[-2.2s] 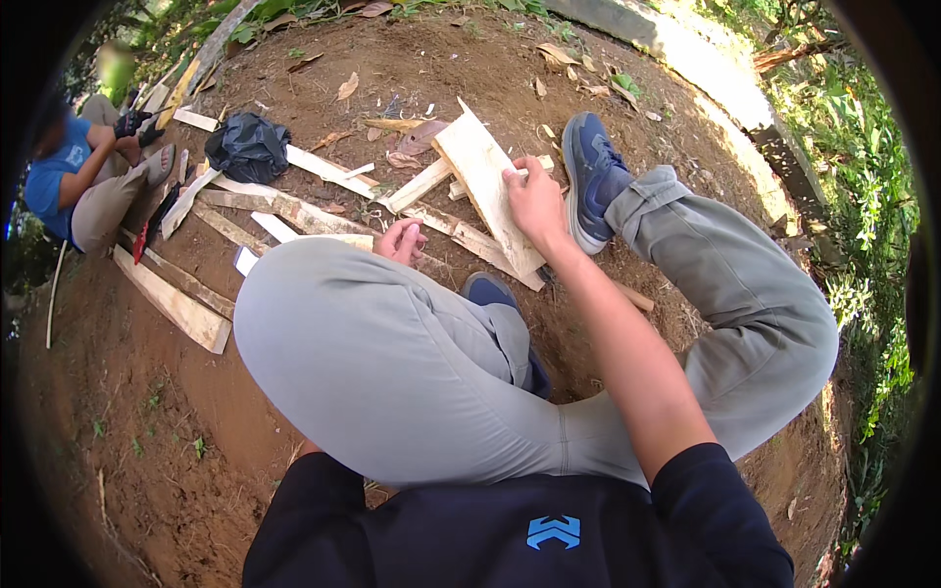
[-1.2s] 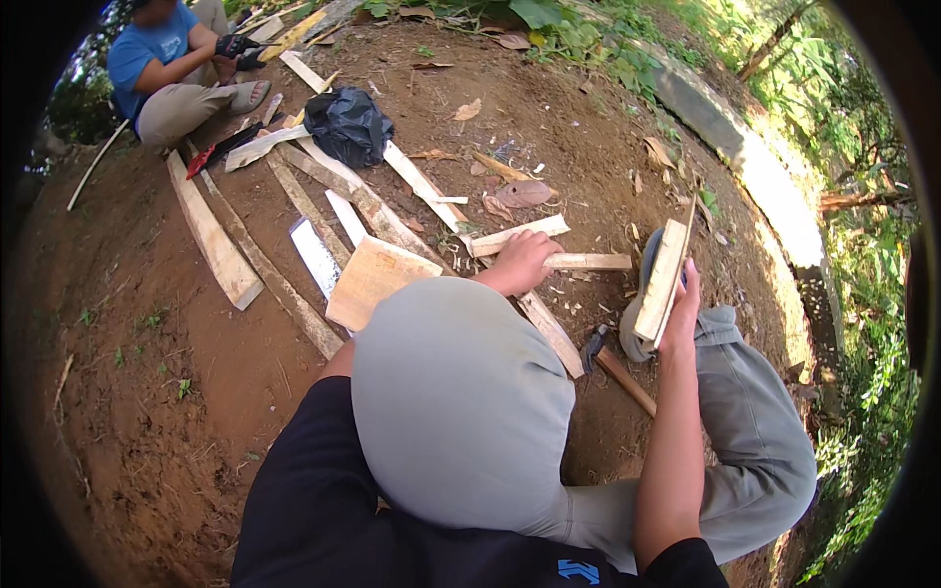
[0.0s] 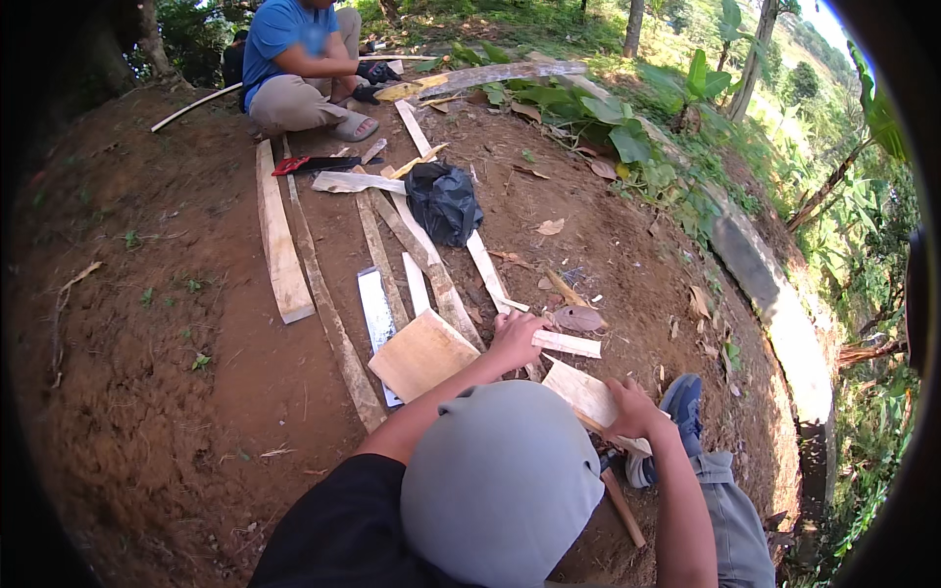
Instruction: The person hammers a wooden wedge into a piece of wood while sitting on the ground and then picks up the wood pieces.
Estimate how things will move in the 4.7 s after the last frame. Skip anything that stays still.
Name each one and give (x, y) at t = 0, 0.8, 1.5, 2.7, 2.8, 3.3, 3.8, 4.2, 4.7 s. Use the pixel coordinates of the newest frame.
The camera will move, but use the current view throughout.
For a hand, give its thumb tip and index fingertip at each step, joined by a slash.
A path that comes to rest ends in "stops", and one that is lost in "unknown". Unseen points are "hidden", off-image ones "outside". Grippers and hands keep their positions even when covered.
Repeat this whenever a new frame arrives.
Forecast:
left hand: (536, 349)/(548, 324) (566, 347)/(567, 330) (556, 354)/(549, 350) (553, 358)/(532, 358) (555, 356)/(538, 356) (493, 345)/(495, 340) (513, 373)/(517, 368) (551, 309)/(550, 304) (573, 273)/(564, 265)
right hand: (606, 438)/(606, 383) (600, 434)/(609, 378) (597, 435)/(609, 381) (597, 432)/(604, 379) (600, 430)/(606, 378) (594, 428)/(618, 380) (595, 428)/(619, 379) (606, 408)/(623, 383) (603, 408)/(622, 388)

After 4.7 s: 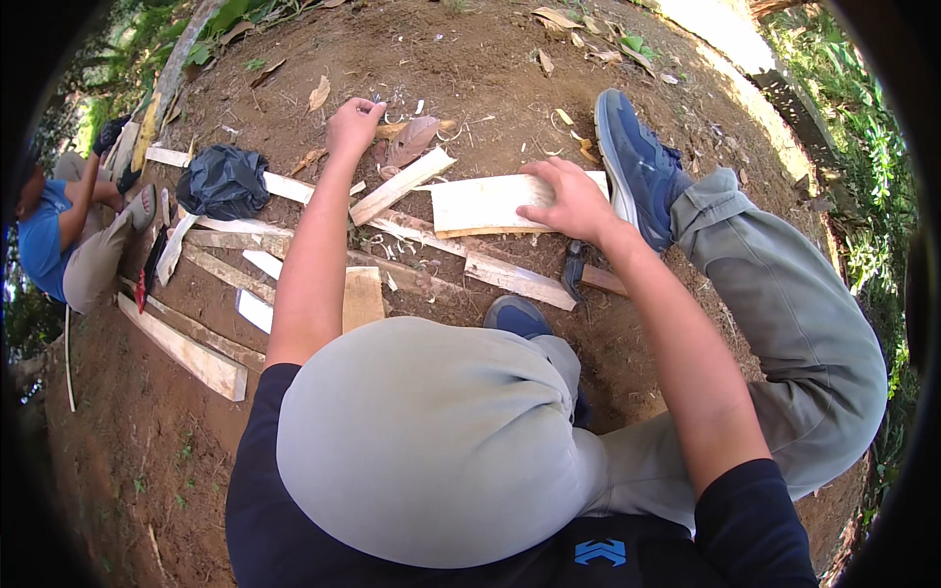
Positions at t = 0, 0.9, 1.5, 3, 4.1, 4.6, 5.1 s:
wide pale wooden plank: (512, 203) (525, 200) (532, 197) (511, 202) (521, 202) (519, 201) (511, 206)
left hand: (383, 106)/(370, 108) (517, 161)/(513, 155) (536, 232)/(531, 165) (509, 232)/(511, 169) (524, 233)/(522, 169) stops
right hand: (524, 209)/(529, 170) (507, 129)/(508, 110) (616, 142)/(603, 131) (595, 184)/(579, 167) (571, 174)/(594, 196) (577, 153)/(561, 154) (554, 167)/(557, 160)

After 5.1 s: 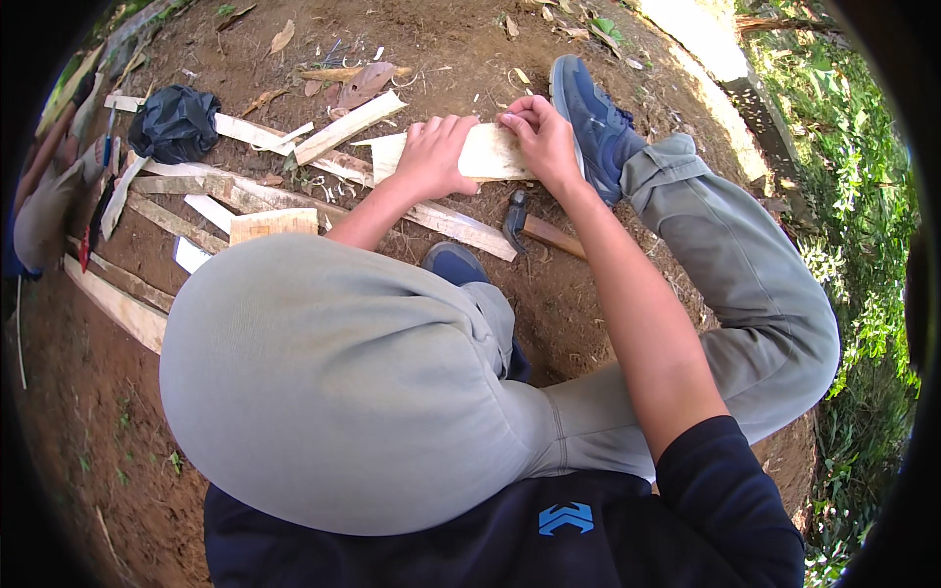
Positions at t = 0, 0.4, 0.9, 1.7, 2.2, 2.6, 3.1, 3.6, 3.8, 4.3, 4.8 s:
claw hammer with wooden handle: (547, 232) (547, 232) (547, 232) (547, 232) (547, 232) (567, 242) (603, 257) (540, 152) (535, 137) (540, 145) (542, 149)
left hand: (473, 188)/(473, 119) (496, 145)/(485, 113) (443, 135)/(439, 129) (493, 127)/(495, 110) (496, 127)/(495, 121) (493, 124)/(493, 118) (490, 124)/(489, 119) (494, 124)/(489, 119) stops
right hand: (506, 118)/(510, 113) (505, 119)/(510, 113) (506, 119)/(512, 114) (499, 122)/(502, 116) (568, 213)/(574, 197) (570, 243)/(571, 230) (588, 260)/(601, 263) (536, 167)/(556, 173) (532, 162)/(554, 165) (538, 169)/(558, 172) (543, 170)/(560, 175)

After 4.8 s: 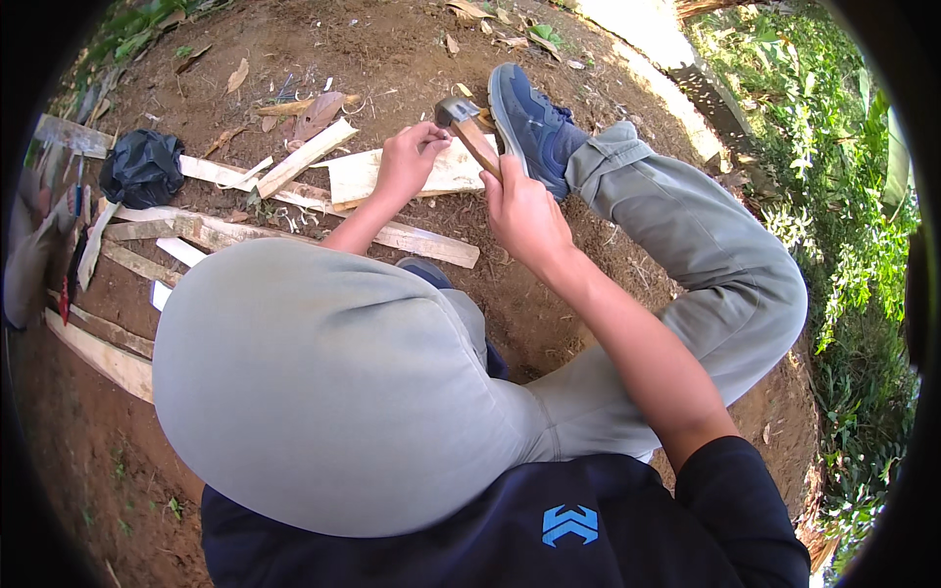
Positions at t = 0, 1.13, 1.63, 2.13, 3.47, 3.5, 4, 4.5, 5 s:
wide pale wooden plank: (412, 171) (427, 166) (427, 166) (430, 163) (424, 165) (427, 166) (417, 171) stops
claw hammer with wooden handle: (479, 148) (536, 186) (552, 229) (599, 360) (622, 397) (634, 409) (634, 59) (529, 90) (546, 76)
left hand: (447, 140)/(443, 133) (428, 185)/(422, 128) (422, 198)/(422, 133) (409, 179)/(406, 140) (407, 181)/(402, 137) (409, 180)/(404, 136) (398, 191)/(391, 148) (399, 196)/(390, 151) (403, 207)/(399, 145)
right hand: (491, 174)/(509, 178) (525, 188)/(535, 202) (537, 217)/(535, 231) (577, 356)/(573, 345) (611, 416)/(592, 374) (619, 433)/(598, 388) (630, 74)/(632, 73) (552, 113)/(545, 92) (561, 105)/(554, 82)

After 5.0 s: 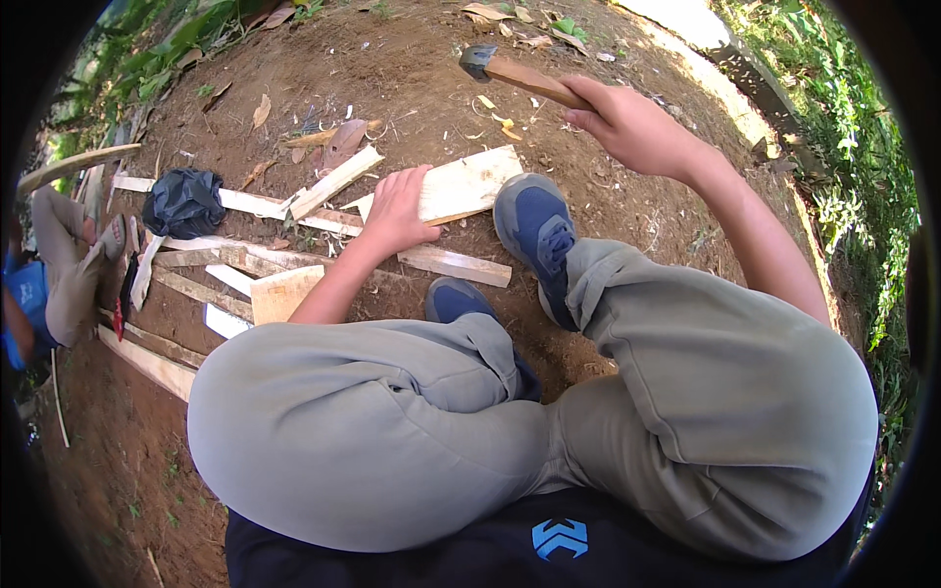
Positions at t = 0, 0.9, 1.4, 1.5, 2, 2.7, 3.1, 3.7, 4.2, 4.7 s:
claw hammer with wooden handle: (547, 88) (542, 126) (513, 128) (514, 128) (519, 128) (587, 82) (576, 28) (519, 70) (576, 41) (518, 114)
left hand: (435, 227)/(425, 166) (439, 229)/(428, 172) (439, 230)/(431, 172) (438, 231)/(430, 172) (439, 232)/(429, 174) (439, 227)/(429, 168) (444, 225)/(436, 166) (439, 229)/(429, 171) (437, 208)/(417, 167) (325, 248)/(319, 229)
right hand: (572, 115)/(563, 89) (546, 165)/(546, 137) (513, 170)/(514, 144) (510, 169)/(513, 145) (525, 165)/(521, 145) (577, 100)/(586, 100) (582, 58)/(594, 56) (557, 80)/(578, 61) (638, 47)/(650, 37) (512, 151)/(530, 127)

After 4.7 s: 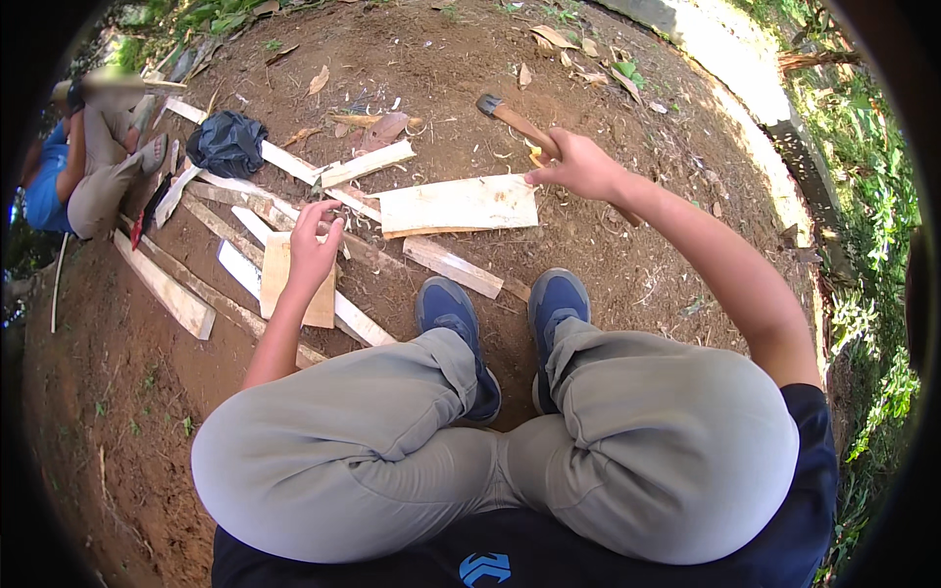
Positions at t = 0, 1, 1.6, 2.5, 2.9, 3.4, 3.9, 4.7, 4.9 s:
claw hammer with wooden handle: (541, 143) (523, 155) (523, 156) (519, 181) (522, 172) (734, 160) (522, 125) (524, 180) (521, 156)
left hand: (340, 222)/(339, 204) (424, 187)/(432, 170) (461, 216)/(466, 180) (462, 214)/(468, 179) (461, 212)/(465, 178) (453, 213)/(460, 178) (456, 217)/(472, 180) (463, 224)/(462, 168) (457, 222)/(454, 169)
right hand: (527, 176)/(550, 157) (512, 197)/(531, 169) (518, 175)/(541, 172) (527, 203)/(543, 197) (533, 202)/(548, 194) (736, 204)/(725, 196) (535, 143)/(568, 147) (541, 198)/(561, 192) (534, 192)/(555, 184)

